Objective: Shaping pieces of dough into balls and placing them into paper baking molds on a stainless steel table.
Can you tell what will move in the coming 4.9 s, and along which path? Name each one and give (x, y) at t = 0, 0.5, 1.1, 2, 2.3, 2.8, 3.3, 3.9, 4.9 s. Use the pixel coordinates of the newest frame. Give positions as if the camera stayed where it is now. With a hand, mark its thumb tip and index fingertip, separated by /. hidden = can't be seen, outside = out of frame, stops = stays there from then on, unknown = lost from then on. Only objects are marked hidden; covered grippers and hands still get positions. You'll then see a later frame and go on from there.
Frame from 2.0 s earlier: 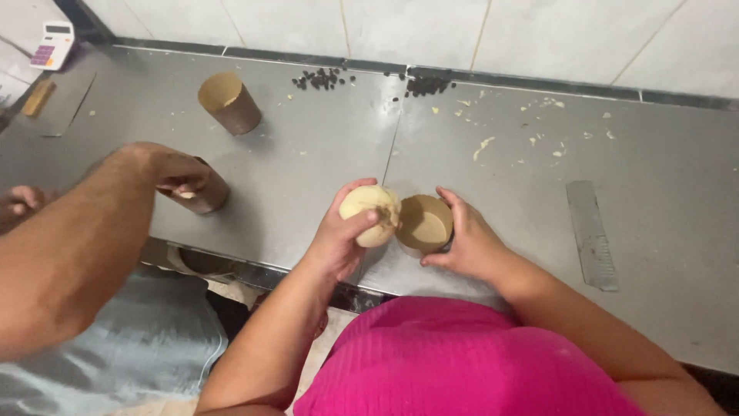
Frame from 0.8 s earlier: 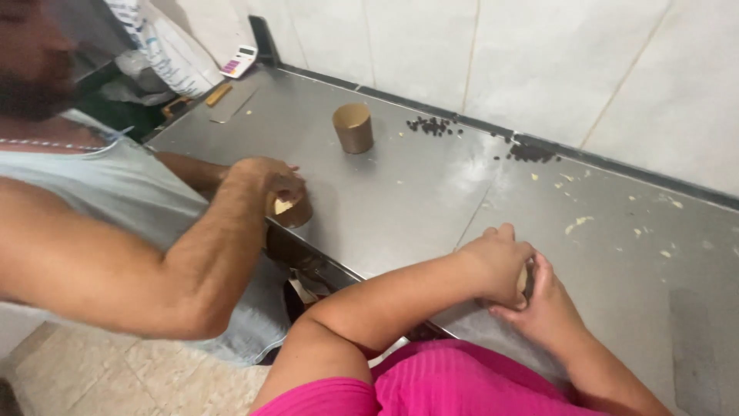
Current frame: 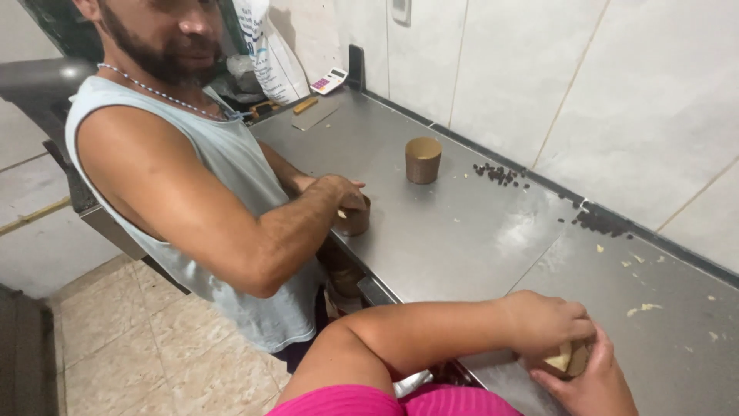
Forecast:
pale dough ball: (561, 356) (549, 339) (548, 320) (547, 339) (543, 332) (538, 340) (563, 340) (563, 346) (576, 353)
brown paper baking mold: (568, 359) (554, 339) (549, 330) (545, 345) (546, 344) (546, 349) (563, 341) (566, 346) (575, 354)
left hand: (542, 365)/(583, 339) (530, 360)/(535, 349) (517, 353)/(525, 349) (523, 344)/(524, 341) (525, 346)/(524, 342) (527, 350)/(525, 340) (536, 372)/(550, 333) (542, 375)/(558, 336) (547, 393)/(565, 348)
right hand: (535, 375)/(595, 322) (592, 350)/(592, 335) (528, 357)/(534, 358) (570, 335)/(561, 347) (558, 358)/(549, 370) (557, 351)/(551, 366) (566, 393)/(586, 356) outside/(570, 361) (544, 409)/(567, 360)

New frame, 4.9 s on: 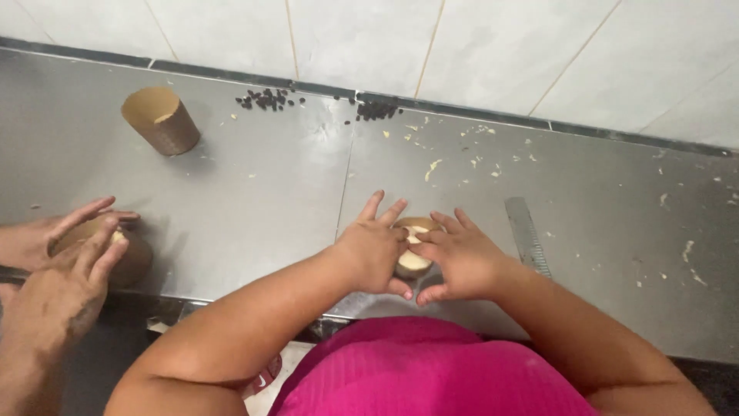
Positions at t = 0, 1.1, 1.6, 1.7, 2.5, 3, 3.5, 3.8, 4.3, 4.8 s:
left hand: (412, 298)/(405, 246) (406, 297)/(394, 263) (402, 292)/(383, 256) (404, 289)/(384, 255) (421, 254)/(411, 257) (406, 262)/(409, 261) (409, 253)/(406, 255) (402, 264)/(404, 261) (403, 267)/(406, 250) (390, 276)/(403, 252)
right hand: (416, 308)/(411, 253) (423, 298)/(415, 250) (423, 293)/(419, 255) (421, 290)/(418, 249) (472, 259)/(469, 253) (520, 289)/(514, 278) (446, 294)/(446, 271) (429, 280)/(434, 250) (419, 279)/(420, 238) (427, 281)/(427, 250)

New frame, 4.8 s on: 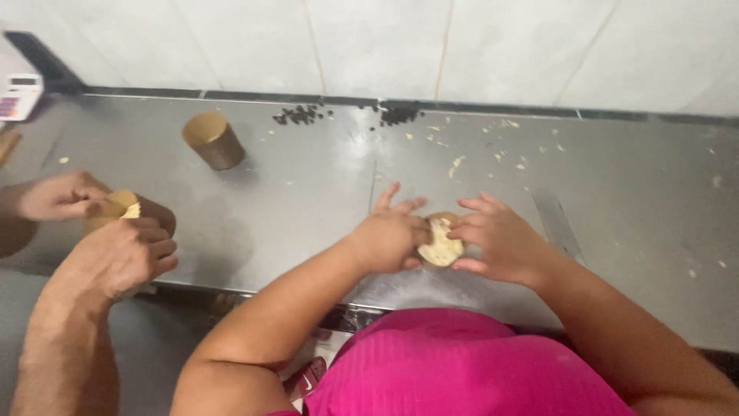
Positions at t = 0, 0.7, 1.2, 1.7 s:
pale dough ball: (441, 244) (273, 180) (237, 213) (237, 213)
brown paper baking mold: (441, 240) (277, 199) (239, 216) (239, 216)
left hand: (415, 265)/(427, 242) (272, 207)/(280, 196) (338, 267)/(330, 237) (368, 284)/(350, 242)
right hand: (452, 269)/(451, 239) (550, 285)/(545, 278) (553, 299)/(555, 293) (588, 292)/(592, 281)

